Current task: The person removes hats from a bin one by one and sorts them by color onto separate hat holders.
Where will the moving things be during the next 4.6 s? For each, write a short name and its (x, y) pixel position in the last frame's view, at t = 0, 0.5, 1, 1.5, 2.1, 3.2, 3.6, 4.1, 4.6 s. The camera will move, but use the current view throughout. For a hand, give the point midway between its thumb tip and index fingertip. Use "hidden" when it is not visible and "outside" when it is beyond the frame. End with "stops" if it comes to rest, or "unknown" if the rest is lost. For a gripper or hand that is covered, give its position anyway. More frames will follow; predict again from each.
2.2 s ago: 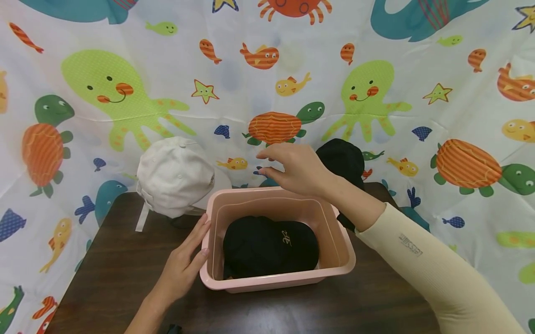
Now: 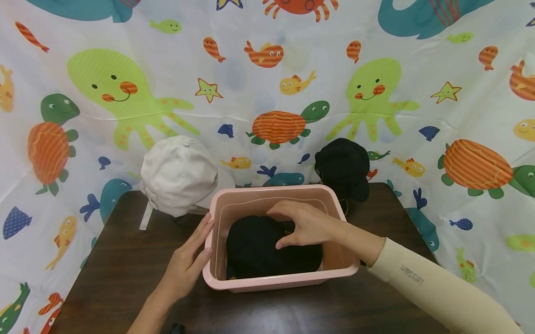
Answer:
black cap with gold logo: (271, 245) (271, 245) (271, 245) (271, 245) (272, 245) (270, 241) (271, 238) (271, 232) (276, 226)
right hand: (268, 231) (267, 239) (266, 239) (266, 239) (267, 239) (272, 228) (275, 222) (277, 215) (286, 208)

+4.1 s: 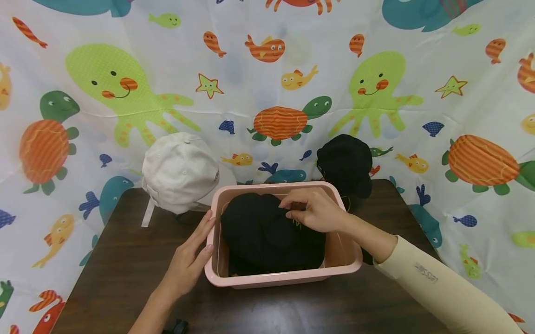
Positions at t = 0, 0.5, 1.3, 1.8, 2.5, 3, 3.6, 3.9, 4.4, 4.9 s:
black cap with gold logo: (273, 230) (278, 223) (284, 204) (295, 190) (317, 172) (338, 161) (354, 152) (358, 149) (363, 147) (362, 151)
right hand: (279, 212) (287, 205) (301, 186) (312, 172) (340, 153) (364, 141) (379, 131) (383, 125) (385, 123) (384, 131)

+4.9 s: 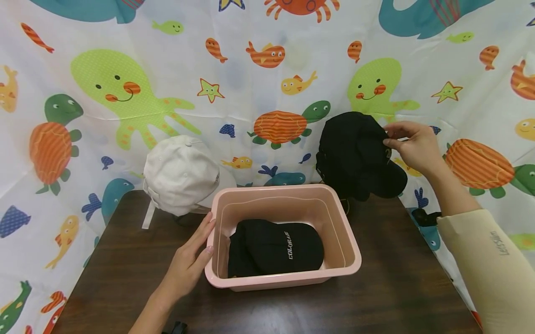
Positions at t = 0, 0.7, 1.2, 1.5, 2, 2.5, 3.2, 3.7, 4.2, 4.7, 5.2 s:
black cap with gold logo: (360, 154) (354, 158) (352, 161) (350, 164) stops
right hand: (381, 134) (374, 142) (371, 144) (369, 147) (368, 150) (368, 153) (373, 150) (374, 146) (367, 149) (352, 159) (334, 174)

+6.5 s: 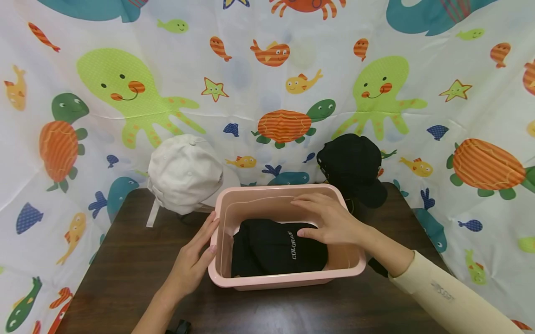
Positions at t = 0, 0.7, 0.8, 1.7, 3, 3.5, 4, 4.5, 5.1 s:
black cap with white lettering: (278, 247) (278, 247) (278, 247) (278, 247) (278, 247) (278, 245) (278, 242) (280, 238) (283, 233)
right hand: (289, 219) (281, 228) (280, 229) (273, 241) (276, 242) (276, 235) (279, 231) (284, 225) (290, 216)

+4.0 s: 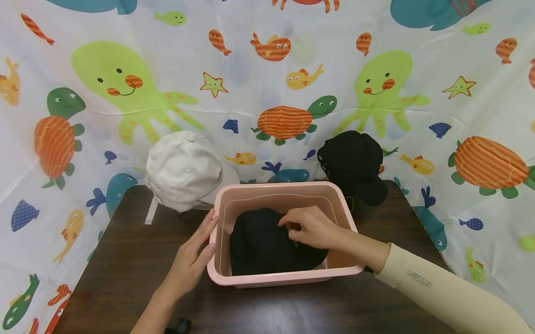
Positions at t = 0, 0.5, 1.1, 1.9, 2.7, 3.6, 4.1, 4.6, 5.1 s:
black cap with white lettering: (278, 240) (280, 237) (283, 231) (293, 216) (316, 180) (350, 138) (359, 134) (364, 137) (363, 147)
right hand: (279, 229) (284, 223) (290, 214) (306, 191) (340, 154) (383, 111) (390, 107) (393, 114) (388, 126)

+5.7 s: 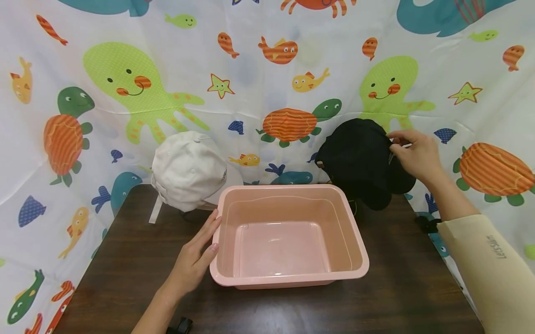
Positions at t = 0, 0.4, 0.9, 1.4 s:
right hand: (388, 139) (388, 143) (387, 151) (387, 156)

